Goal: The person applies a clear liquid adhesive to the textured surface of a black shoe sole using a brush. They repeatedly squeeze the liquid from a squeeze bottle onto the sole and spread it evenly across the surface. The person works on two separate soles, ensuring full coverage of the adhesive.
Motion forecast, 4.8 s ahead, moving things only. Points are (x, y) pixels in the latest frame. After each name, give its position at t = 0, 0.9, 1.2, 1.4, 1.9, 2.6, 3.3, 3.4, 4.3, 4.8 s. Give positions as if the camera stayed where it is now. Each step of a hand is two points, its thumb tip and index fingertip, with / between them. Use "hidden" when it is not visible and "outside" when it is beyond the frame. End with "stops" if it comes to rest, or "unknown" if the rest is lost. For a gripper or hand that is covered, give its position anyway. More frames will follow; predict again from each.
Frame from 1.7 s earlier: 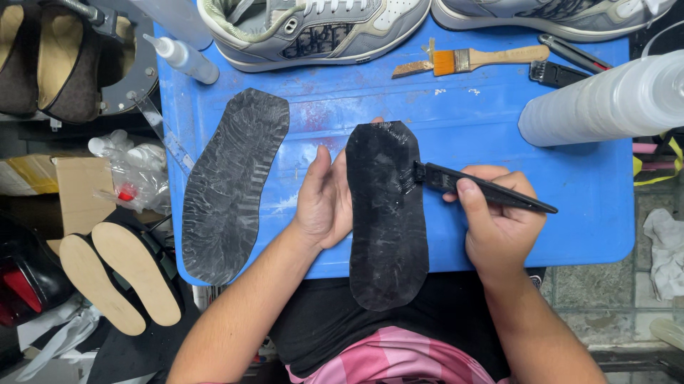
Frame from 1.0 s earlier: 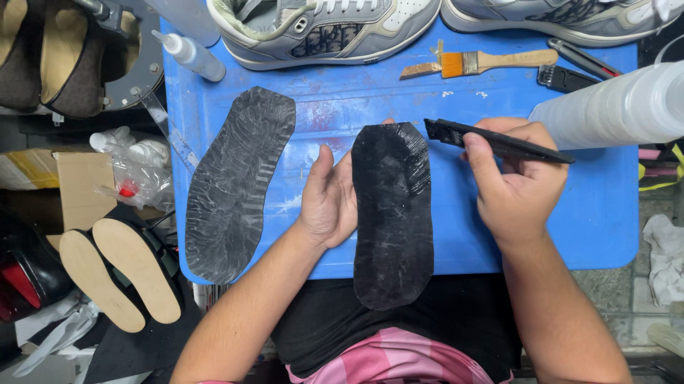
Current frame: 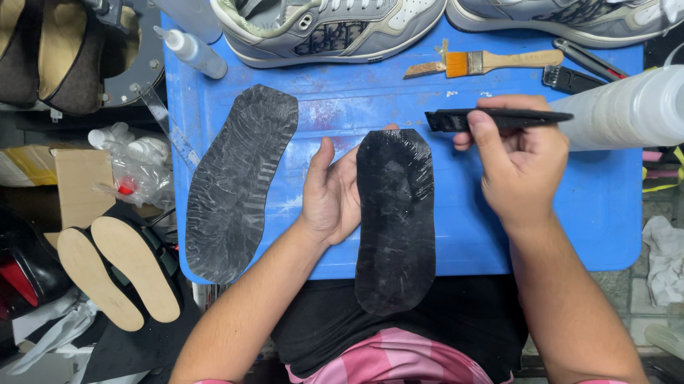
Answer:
black rubber shoe sole: (395, 221) (397, 214) (398, 210) (397, 210) (393, 205) (394, 196) (395, 194) (394, 192) (403, 208) (406, 170)
black plastic brush: (498, 118) (495, 175) (496, 173) (510, 164) (512, 179) (507, 183) (498, 179) (497, 188) (588, 228) (548, 181)
large translucent squeeze bottle: (624, 112) (624, 112) (624, 112) (624, 112) (624, 112) (624, 112) (624, 112) (624, 112) (624, 112) (643, 98)
left hand: (323, 133)/(396, 130) (306, 132)/(384, 117) (304, 133)/(384, 115) (302, 132)/(383, 114) (315, 133)/(385, 126) (307, 138)/(376, 118) (307, 139)/(379, 123) (305, 138)/(376, 119) (330, 136)/(391, 121) (337, 126)/(391, 101)
right hand: (476, 117)/(483, 111) (480, 168)/(490, 160) (483, 167)/(494, 159) (493, 157)/(504, 153) (507, 173)/(510, 161) (496, 176)/(501, 165) (484, 176)/(490, 163) (484, 182)/(489, 169) (665, 228)/(594, 221) (683, 147)/(549, 94)

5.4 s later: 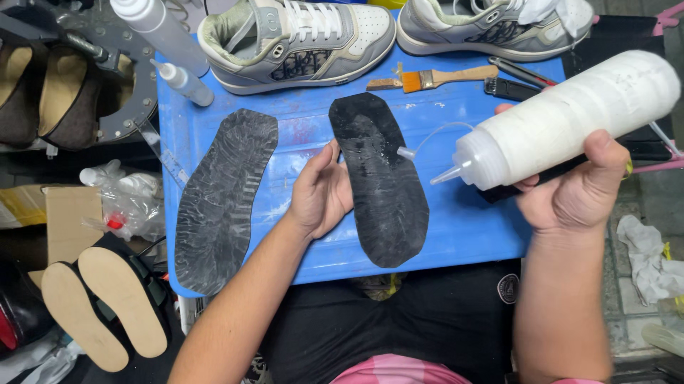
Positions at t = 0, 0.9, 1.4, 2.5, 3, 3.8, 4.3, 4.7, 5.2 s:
black plastic brush: (529, 179) hidden hidden hidden hidden (493, 205) (478, 225) (475, 175) (451, 152)
large translucent squeeze bottle: (566, 119) (501, 133) (498, 143) (511, 245) (490, 218) (532, 136) (552, 119) stops
left hand: (330, 142)/(367, 129) (327, 139)/(365, 124) (329, 140)/(370, 129) (328, 140)/(366, 128) (326, 140)/(368, 127) (323, 142)/(363, 125) (333, 158)/(354, 123) (328, 161)/(346, 122) (323, 163)/(350, 122)
right hand: (603, 139)/(546, 97) (470, 168)/(504, 100) (469, 176)/(502, 109) (490, 273)/(512, 207) (472, 245)/(490, 181) (559, 143)/(495, 131) (505, 175)/(485, 191) (467, 170)/(464, 159) (434, 154)/(441, 147)

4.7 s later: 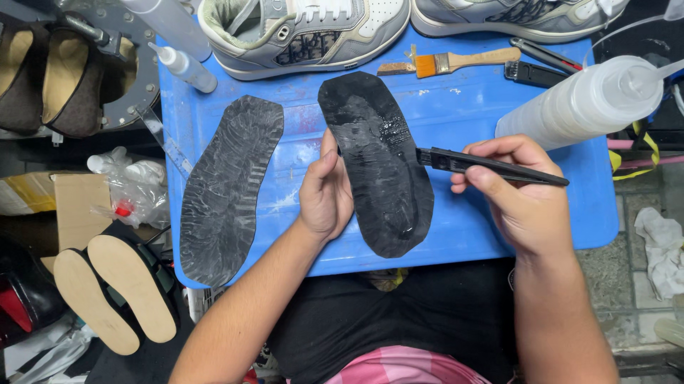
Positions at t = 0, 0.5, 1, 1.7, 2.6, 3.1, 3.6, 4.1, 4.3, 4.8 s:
black rubber shoe sole: (378, 164) (380, 164) (379, 163) (378, 158) (378, 156) (371, 169) (405, 198) (410, 202) stops
black plastic brush: (492, 169) (466, 143) (490, 139) (503, 157) (506, 172) (497, 180) (545, 191) (515, 194) (539, 190) (536, 194)
left hand: (333, 152)/(353, 110) (329, 154)/(358, 110) (327, 156)/(356, 110) (325, 157)/(352, 108) (324, 159)/(355, 110) (322, 181)/(361, 141) (375, 206)/(408, 189) (388, 217)/(426, 194) (390, 216)/(423, 196) (382, 214)/(422, 191)
right hand: (483, 164)/(480, 151) (448, 145)/(455, 138) (460, 137)/(472, 133) (473, 152)/(487, 150) (485, 166)/(497, 167) (499, 174)/(493, 158) (544, 188)/(545, 175) (495, 199)/(507, 184) (514, 191)/(528, 179) (513, 193)/(526, 189)

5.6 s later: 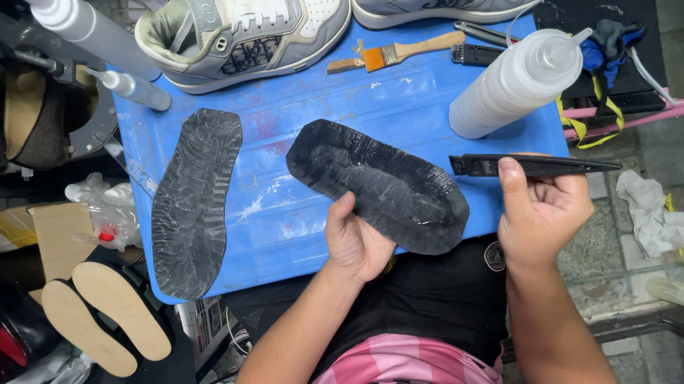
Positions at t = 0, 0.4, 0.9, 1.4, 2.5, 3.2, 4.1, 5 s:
black rubber shoe sole: (378, 186) (378, 181) (381, 181) (370, 177) (390, 174) (332, 214) stops
black plastic brush: (532, 166) (537, 169) (537, 184) (499, 228) (518, 200) (428, 146) (414, 150) (417, 134)
left hand: (347, 192)/(382, 169) (345, 191)/(382, 165) (341, 192)/(390, 165) (353, 185)/(380, 162) (431, 167)/(411, 126) (361, 252)/(304, 164) (358, 251)/(289, 166) (361, 248)/(293, 167)
right hand: (505, 163)/(522, 149) (509, 168)/(522, 156) (514, 181)/(531, 168) (510, 210)/(492, 225) (523, 190)/(504, 182) (413, 161)/(414, 147) (401, 158)/(409, 144) (399, 140)/(409, 131)

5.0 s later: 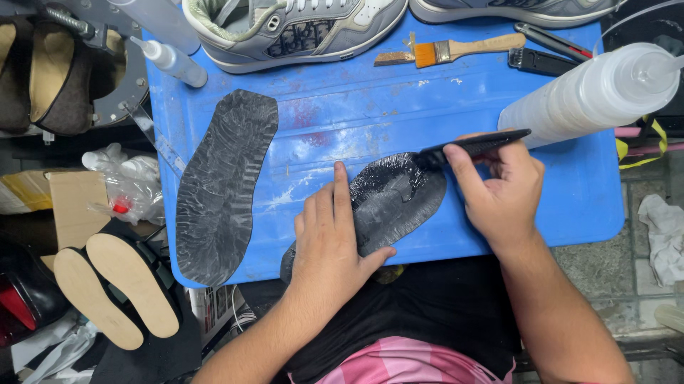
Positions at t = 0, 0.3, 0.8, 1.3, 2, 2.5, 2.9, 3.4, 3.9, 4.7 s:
black rubber shoe sole: (366, 218) (366, 218) (368, 220) (373, 222) (381, 216) (385, 211) (384, 208) (382, 203) (383, 203) (382, 192)
black plastic brush: (470, 146) (483, 176) (470, 162) (474, 176) (472, 149) (452, 171) (457, 174) (499, 154) (458, 131) (497, 195)
left hand: (392, 256)/(334, 166) (393, 254)/(333, 168) (400, 252)/(332, 172) (410, 247)/(336, 170) (413, 233)/(339, 156) (419, 223)/(341, 150) (418, 220)/(338, 146) (419, 214)/(341, 142) (421, 217)/(341, 143) (414, 246)/(325, 145)
right hand: (449, 150)/(462, 142) (461, 165)/(469, 167) (455, 157)/(461, 159) (458, 162)/(461, 173) (453, 140)/(457, 149) (447, 154)/(447, 169) (442, 160)/(446, 175) (482, 139)/(483, 154) (437, 127)/(445, 127) (483, 199)/(492, 183)

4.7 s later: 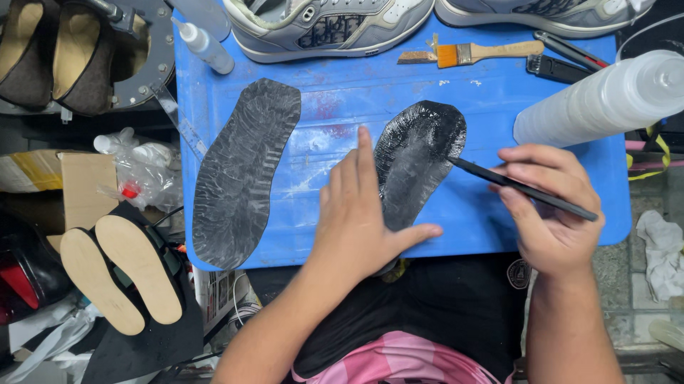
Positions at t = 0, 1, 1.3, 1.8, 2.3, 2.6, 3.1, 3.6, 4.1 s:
black rubber shoe sole: (406, 181) (417, 158) stops
black plastic brush: (520, 187) (433, 198) (436, 196) (482, 193) (547, 215) (415, 190) (416, 182) (463, 165) (586, 218)
left hand: (434, 236)/(354, 132) (379, 253)/(333, 162) (380, 251)/(334, 164) (376, 251)/(333, 165) (379, 249)/(327, 149) (379, 244)/(326, 151) (380, 244)/(325, 150) (379, 244)/(328, 149) (384, 240)/(333, 148)
right hand: (506, 191)/(517, 176) (431, 211)/(410, 188) (444, 218)/(416, 198) (477, 205)/(471, 187) (586, 204)/(553, 201) (428, 186)/(417, 177) (423, 173)/(415, 167) (466, 158)/(460, 154) (653, 200)/(617, 199)

